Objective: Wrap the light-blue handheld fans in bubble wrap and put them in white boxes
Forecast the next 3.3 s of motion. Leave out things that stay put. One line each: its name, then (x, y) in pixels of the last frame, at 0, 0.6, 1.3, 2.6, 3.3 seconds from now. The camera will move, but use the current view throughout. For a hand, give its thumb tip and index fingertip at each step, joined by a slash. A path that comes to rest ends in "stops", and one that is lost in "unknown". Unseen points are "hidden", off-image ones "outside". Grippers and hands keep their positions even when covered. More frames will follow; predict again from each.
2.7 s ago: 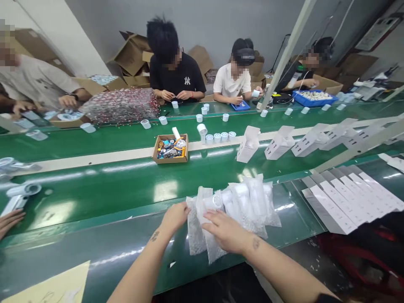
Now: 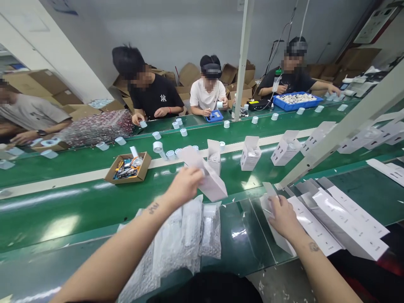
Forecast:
white product box: (205, 175) (186, 166) stops
white product box: (278, 221) (243, 202) (232, 208) (154, 174) (145, 176)
white product box: hidden (307, 225) (307, 225) (284, 222) (217, 216)
bubble-wrapped fan: (210, 229) (211, 225) (224, 196) hidden hidden
left hand: (200, 181)/(203, 184) (218, 214)/(217, 213) (220, 193)/(215, 186) (164, 183)/(157, 174) (194, 241)/(195, 251)
right hand: (272, 215)/(268, 200) (246, 215)/(248, 198) (233, 220)/(239, 198) (276, 208)/(270, 195) (225, 229)/(225, 210)

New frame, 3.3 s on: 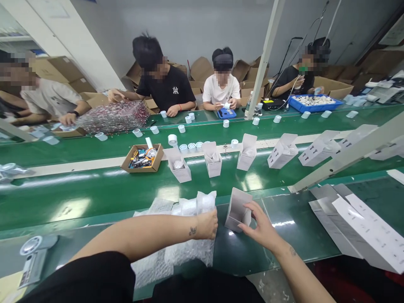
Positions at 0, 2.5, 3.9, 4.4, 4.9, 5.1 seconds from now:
white product box: (239, 211) (187, 163) stops
white product box: (333, 226) (239, 209) (233, 211) (134, 172) (143, 172) (143, 172)
white product box: hidden (326, 228) hidden hidden (230, 211) (234, 211)
bubble-wrapped fan: (188, 210) (189, 224) hidden hidden hidden hidden
left hand: (208, 234)/(209, 243) (186, 232)/(198, 238) (228, 226)/(229, 230) (133, 181)/(135, 181) unknown

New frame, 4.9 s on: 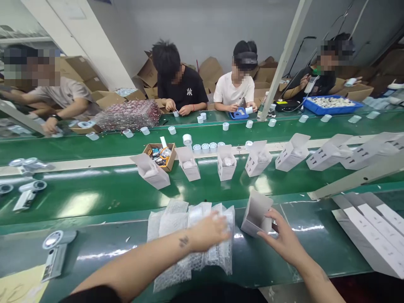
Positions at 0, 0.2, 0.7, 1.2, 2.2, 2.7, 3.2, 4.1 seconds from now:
white product box: (257, 215) (261, 216) (271, 219) (273, 217) (264, 217) (167, 202) (136, 174) (154, 175)
white product box: (360, 240) (360, 240) (360, 240) (360, 240) (360, 240) (311, 224) (270, 211) (237, 211)
bubble-wrapped fan: (225, 238) (226, 231) (232, 234) (261, 224) (253, 217) hidden hidden hidden
bubble-wrapped fan: (213, 251) (213, 251) (213, 251) (213, 251) (213, 251) (213, 251) (213, 251) (236, 210)
right hand: (262, 231)/(263, 217) (265, 232)/(265, 217) (267, 232)/(269, 211) (263, 233)/(264, 211) (283, 228)/(277, 204) unknown

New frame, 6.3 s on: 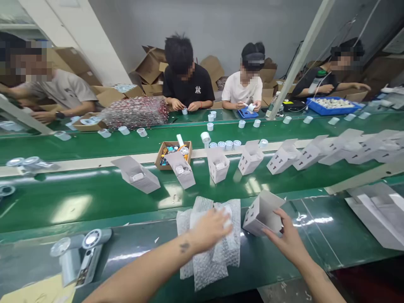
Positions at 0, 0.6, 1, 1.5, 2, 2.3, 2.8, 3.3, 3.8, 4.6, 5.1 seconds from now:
white product box: (263, 215) (264, 209) (266, 210) (257, 213) (254, 216) (253, 213) (243, 210) (123, 183) (140, 179) stops
bubble-wrapped fan: (227, 231) (234, 223) (252, 226) (264, 212) (256, 210) (259, 220) hidden hidden hidden hidden hidden
light-blue handheld fan: (92, 252) (92, 252) (92, 252) (92, 252) (92, 252) (92, 252) (92, 252) (92, 252) (92, 252) (171, 242) (220, 283)
bubble wrap bag: (207, 252) (207, 252) (207, 252) (207, 252) (207, 252) (207, 252) (207, 252) (207, 252) (207, 252) (207, 252) (176, 260)
left hand: (214, 228)/(221, 226) (242, 245)/(254, 240) (258, 233)/(264, 222) (260, 218)/(261, 208) (258, 217)/(252, 209) (278, 234)/(258, 209) (250, 241)/(248, 228) (119, 199)/(118, 193) (86, 220)/(86, 225) (173, 272)/(171, 254) (168, 292)/(171, 296)
right hand: (267, 227)/(273, 211) (264, 221)/(268, 204) (268, 222)/(270, 201) (257, 231)/(261, 208) (253, 226)/(255, 206) (255, 233)/(256, 210) (253, 234)/(252, 208) unknown

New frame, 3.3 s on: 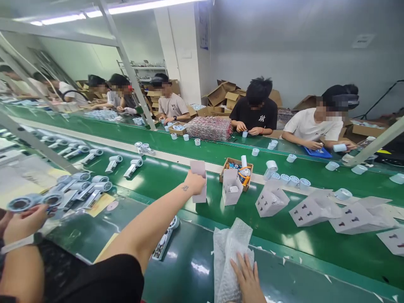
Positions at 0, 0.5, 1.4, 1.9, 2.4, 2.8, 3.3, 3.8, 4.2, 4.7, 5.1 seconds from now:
light-blue handheld fan: (165, 239) (165, 239) (243, 259) outside outside outside outside (314, 301) (317, 294) stops
light-blue handheld fan: (154, 224) (154, 224) (154, 224) (154, 224) (154, 224) (154, 224) (154, 224) (154, 224) (257, 271) outside outside
bubble wrap bag: (235, 257) (235, 257) (235, 257) (229, 277) (238, 265) (243, 276) outside outside (313, 292) stops
bubble wrap bag: hidden hidden (238, 226) (238, 226) (238, 226) (238, 226) (238, 226) (238, 226) (238, 226) (238, 242) (256, 264)
left hand: (201, 194)/(201, 189) (180, 201)/(177, 205) (246, 296)/(240, 273) outside outside outside outside (162, 229)/(158, 231) (252, 266)/(247, 276) (255, 249)/(258, 248) (260, 279)/(257, 257)

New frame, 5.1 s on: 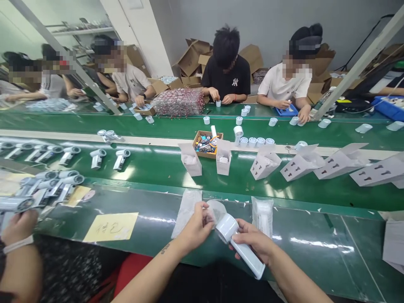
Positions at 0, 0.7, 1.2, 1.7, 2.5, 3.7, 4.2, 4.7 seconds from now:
white product box: (395, 244) (395, 244) (395, 244) (395, 244) (395, 244) (390, 238) (331, 227) (287, 219)
light-blue handheld fan: (240, 244) (230, 262) (226, 266) (224, 273) (234, 224) (307, 202) (344, 226) (331, 226)
bubble wrap bag: (215, 213) (223, 211) (212, 231) (230, 274) (234, 225) (293, 201) (332, 223) (318, 223)
bubble wrap bag: (187, 210) (187, 210) (187, 210) (187, 210) (193, 216) (212, 195) stops
left hand: (212, 222)/(210, 208) (207, 249)/(216, 249) (200, 232)/(203, 235) (211, 272)/(207, 281) (202, 237)/(206, 223) (320, 210)/(298, 195) (327, 220)/(329, 218) (345, 213)/(331, 205)
right hand: (232, 239)/(226, 224) (223, 245)/(227, 241) (222, 245)/(220, 255) (253, 270)/(250, 277) (231, 237)/(245, 225) outside unknown

